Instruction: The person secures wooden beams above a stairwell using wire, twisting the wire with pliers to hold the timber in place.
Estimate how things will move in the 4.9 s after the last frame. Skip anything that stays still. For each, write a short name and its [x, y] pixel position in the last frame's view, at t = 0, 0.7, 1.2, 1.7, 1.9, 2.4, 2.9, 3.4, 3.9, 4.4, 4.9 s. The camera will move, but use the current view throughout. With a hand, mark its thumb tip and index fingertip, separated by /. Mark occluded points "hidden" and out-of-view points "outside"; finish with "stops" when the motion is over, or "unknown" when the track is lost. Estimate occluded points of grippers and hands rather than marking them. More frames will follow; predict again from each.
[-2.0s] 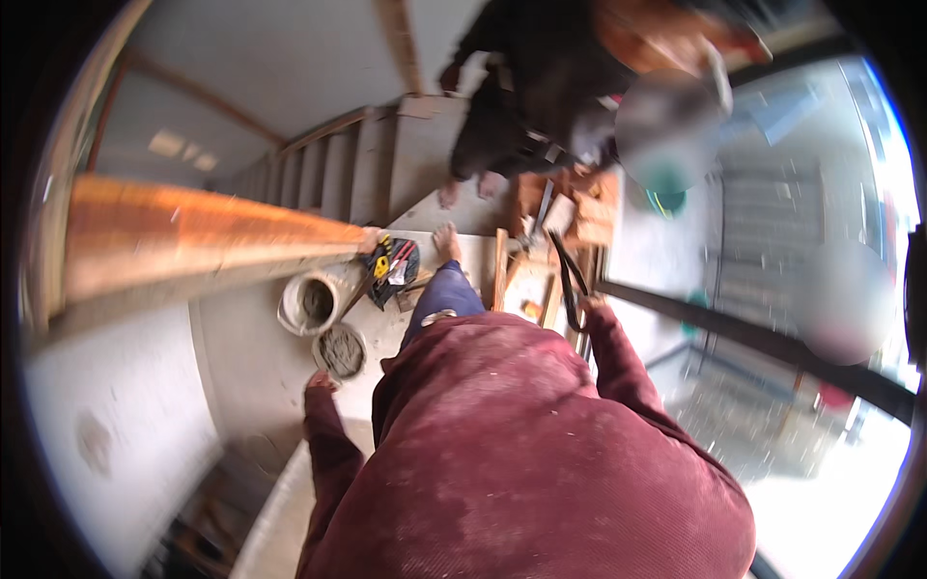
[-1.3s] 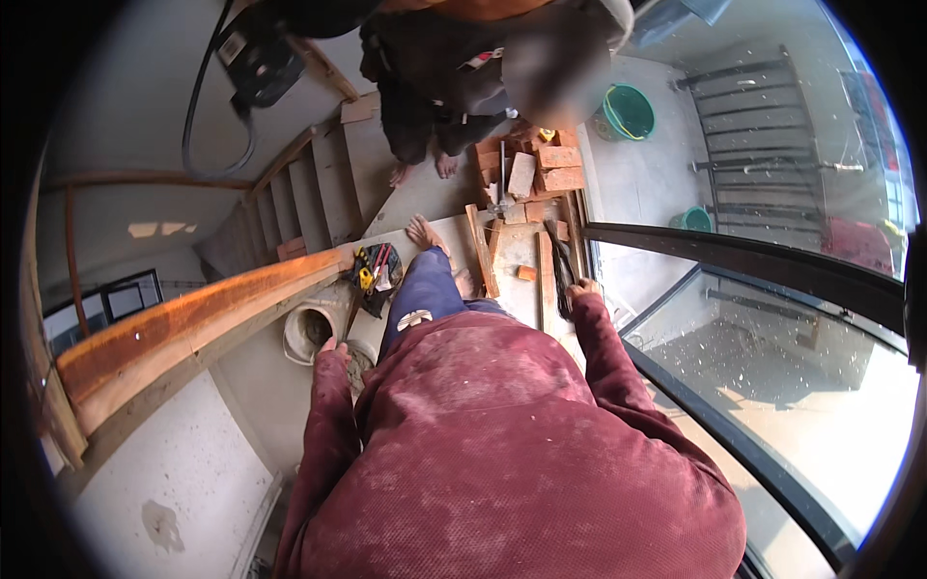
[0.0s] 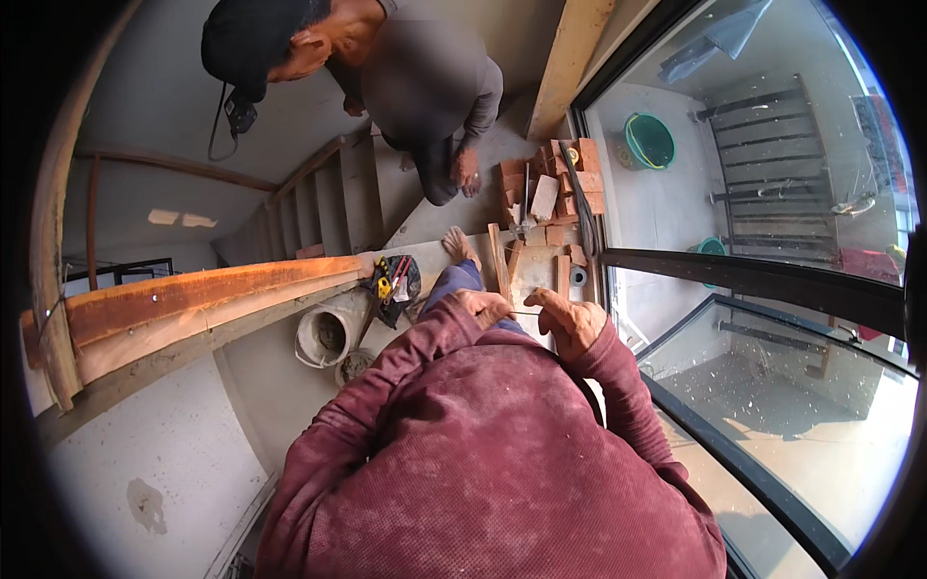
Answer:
thin strand of tie wire: [524, 311] [455, 266] [429, 223] [415, 149] [400, 140] [373, 53] outside outside outside [304, 18] [274, 37]
left hand: [508, 309]/[510, 303] [393, 312]/[382, 320] [392, 288]/[392, 289] [371, 232]/[369, 238] [346, 200]/[345, 210] [358, 61]/[336, 65] unknown
right hand: [551, 317]/[537, 303] [548, 222]/[544, 220] [503, 169]/[499, 167] [494, 85]/[499, 86] [472, 105]/[475, 107] [402, 42]/[395, 46] outside outside outside [356, 3]/[358, 12] [316, 12]/[321, 17]

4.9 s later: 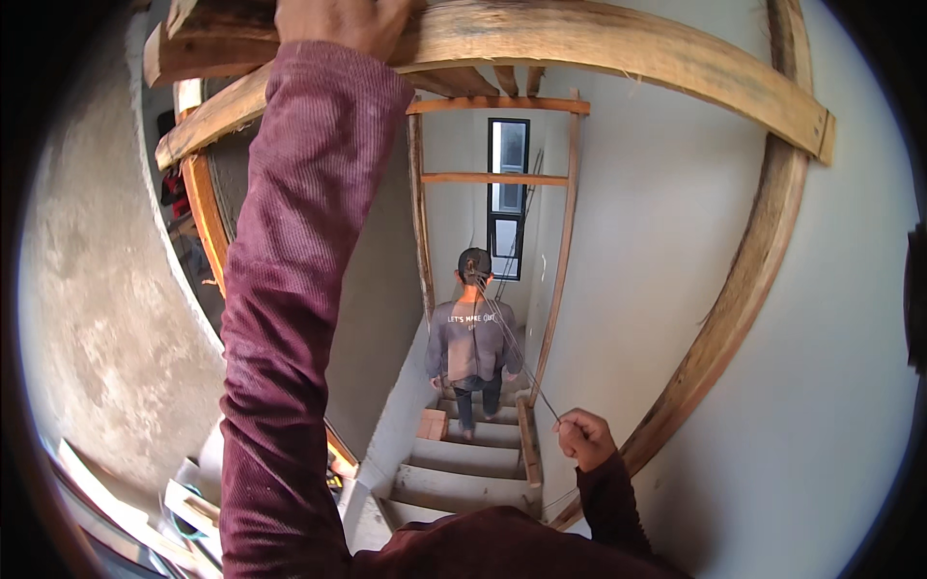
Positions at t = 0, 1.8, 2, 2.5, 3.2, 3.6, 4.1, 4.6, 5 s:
thin strand of tie wire: [521, 362] [537, 410] [539, 420] [536, 358] hidden hidden hidden hidden [508, 205]
left hand: outside outside outside outside outside outside outside outside [383, 25]/outside
right hand: [564, 423]/[559, 434] [557, 465]/[550, 470] [552, 465]/[547, 471] [550, 393]/[545, 393] unknown

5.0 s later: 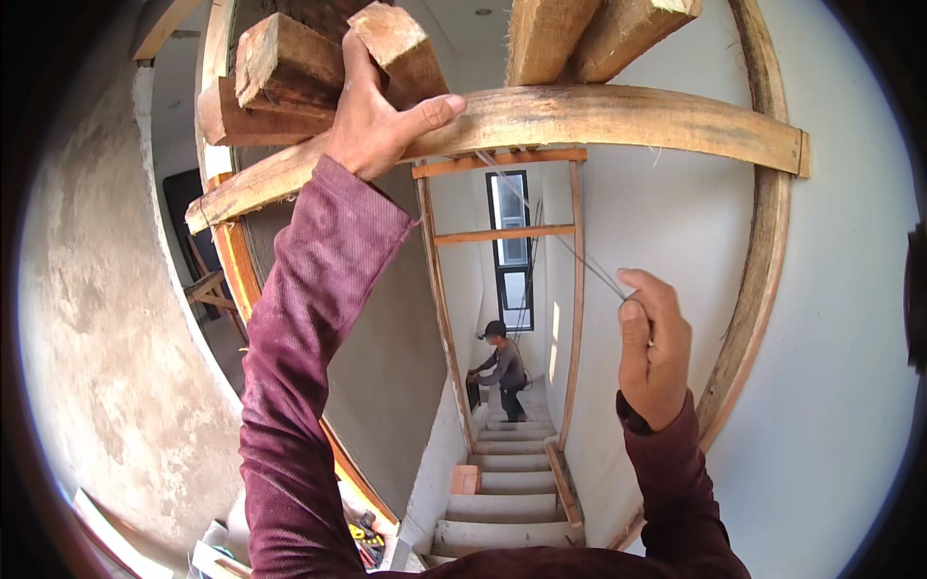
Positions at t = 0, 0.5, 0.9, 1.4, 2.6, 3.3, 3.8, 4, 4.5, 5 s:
thin strand of tie wire: [579, 258] [486, 65] [663, 300] hidden [506, 359] [543, 319] [542, 295] [541, 304] [548, 256] [483, 153]
square wooden beam: [406, 58] [435, 48] [453, 56] [438, 67] [457, 37] [404, 94] [416, 93] [427, 80] [454, 51] [503, 62]
left hand: [468, 106]/[395, 27] [434, 87]/[428, 22] [461, 98]/[466, 33] [449, 105]/[461, 86] [477, 93]/[394, 24] [490, 127]/[460, 95] [467, 104]/[443, 80] [466, 118]/[438, 103] [481, 150]/[479, 133] [490, 174]/[499, 169]
right hand: [640, 303]/[625, 281] [557, 149]/[533, 101] [477, 56]/[476, 60] [533, 107]/[525, 96] [403, 47]/outside [391, 64]/[430, 21] [384, 63]/[432, 13] [399, 52]/[442, 37] [504, 12]/[476, 3] [534, 61]/[540, 59]

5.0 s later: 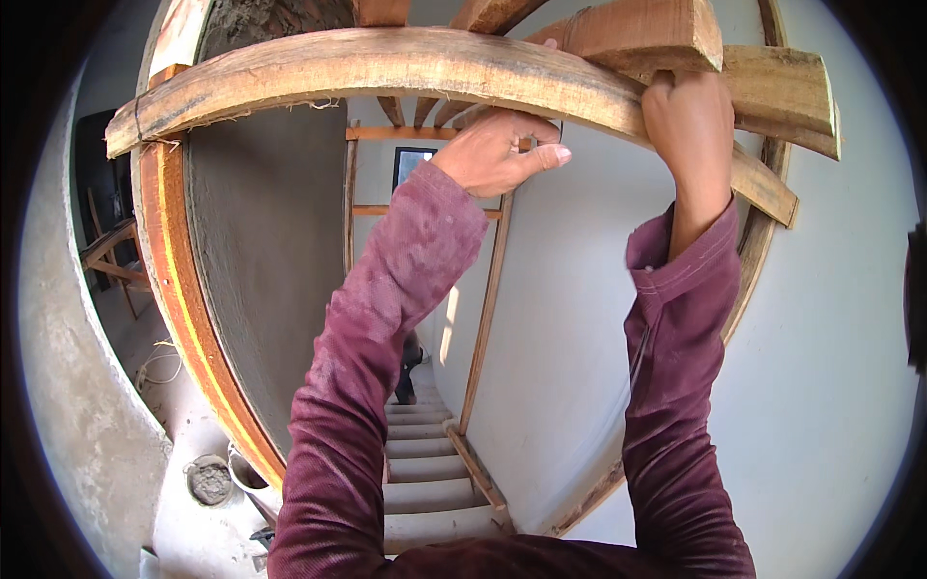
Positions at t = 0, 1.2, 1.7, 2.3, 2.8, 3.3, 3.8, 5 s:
thin strand of tie wire: [561, 130] [559, 150] [544, 160] [562, 137] hidden hidden hidden hidden
red-handled pincer pliers: [302, 561] [302, 561] [302, 561] [302, 561] [302, 561] [302, 561] [302, 561] [389, 564]
left hand: [568, 155]/[550, 149] [562, 167]/[544, 173] [539, 184]/[521, 191] [525, 150]/[518, 160] [604, 267]/[597, 262] [530, 385]/[511, 364] [345, 557]/[342, 553] outside/[422, 577]
right hand: [671, 78]/[662, 74] [590, 167]/[569, 175] [564, 163]/[563, 181] [591, 140]/[599, 145] unknown

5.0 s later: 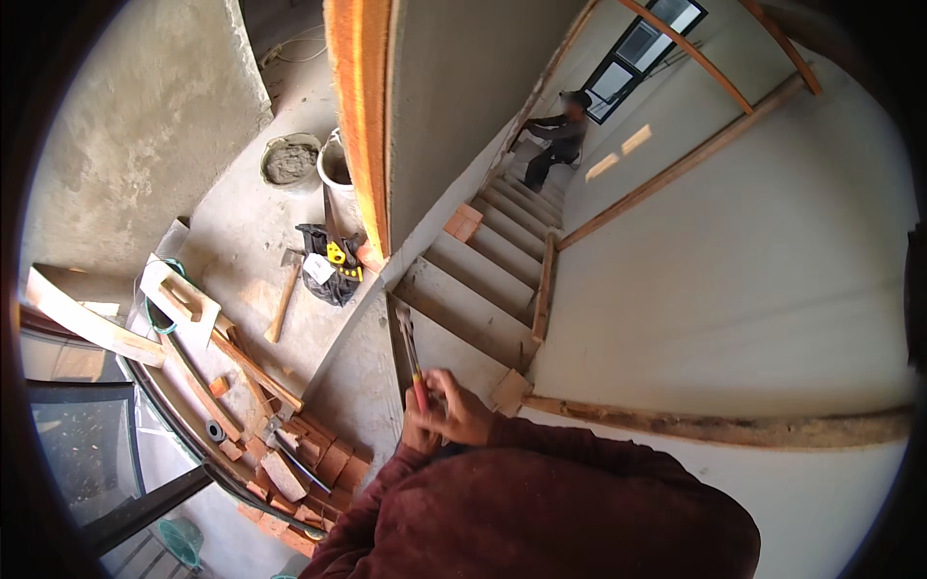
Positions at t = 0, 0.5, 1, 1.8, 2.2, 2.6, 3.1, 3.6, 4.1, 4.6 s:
red-handled pincer pliers: [414, 362] [528, 413] [606, 404] [875, 217] [873, 192] [862, 193] [873, 189] [814, 183] [851, 156] [855, 176]
left hand: [446, 409]/[433, 388] [300, 296]/[292, 289] [648, 130]/[634, 102] [867, 278]/[861, 250] [869, 281]/[868, 225] [860, 248]/[843, 231] unknown
right hand: [420, 414]/[423, 374] [521, 422]/[519, 430] [594, 415]/[593, 398] [874, 280]/[890, 257] [878, 252]/[891, 235] [862, 256]/[859, 243] [857, 314]/[840, 285] [868, 234]/[880, 235] [858, 311]/[841, 290] [839, 276]/[843, 265]

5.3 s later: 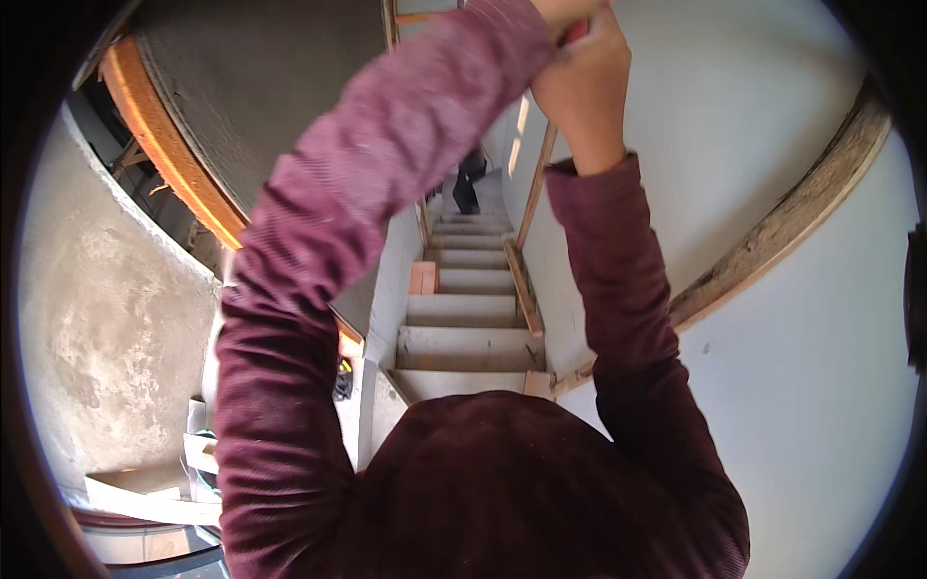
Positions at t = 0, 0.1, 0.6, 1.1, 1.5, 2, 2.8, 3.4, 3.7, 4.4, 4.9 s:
thin strand of tie wire: hidden hidden hidden outside outside outside [566, 75] [516, 324] [554, 297] [532, 267] [730, 173]
red-handled pincer pliers: [575, 26] [558, 26] [531, 24] outside outside outside [558, 68] [393, 352] [426, 389] [423, 343] [414, 352]
left hand: outside outside outside outside outside outside [579, 25]/[601, 39] [399, 337]/[408, 331] [428, 395]/[446, 390] [419, 340]/[433, 340] [408, 349]/[424, 351]
right hand: [524, 29]/[559, 12] [507, 38]/[524, 29] [506, 74]/[505, 63] [502, 86]/[518, 84] [505, 75]/[514, 54] [507, 83]/[519, 58] [567, 165]/[544, 121] [534, 326]/[537, 342] [565, 292]/[571, 305] [566, 263]/[566, 270] [714, 135]/[695, 157]

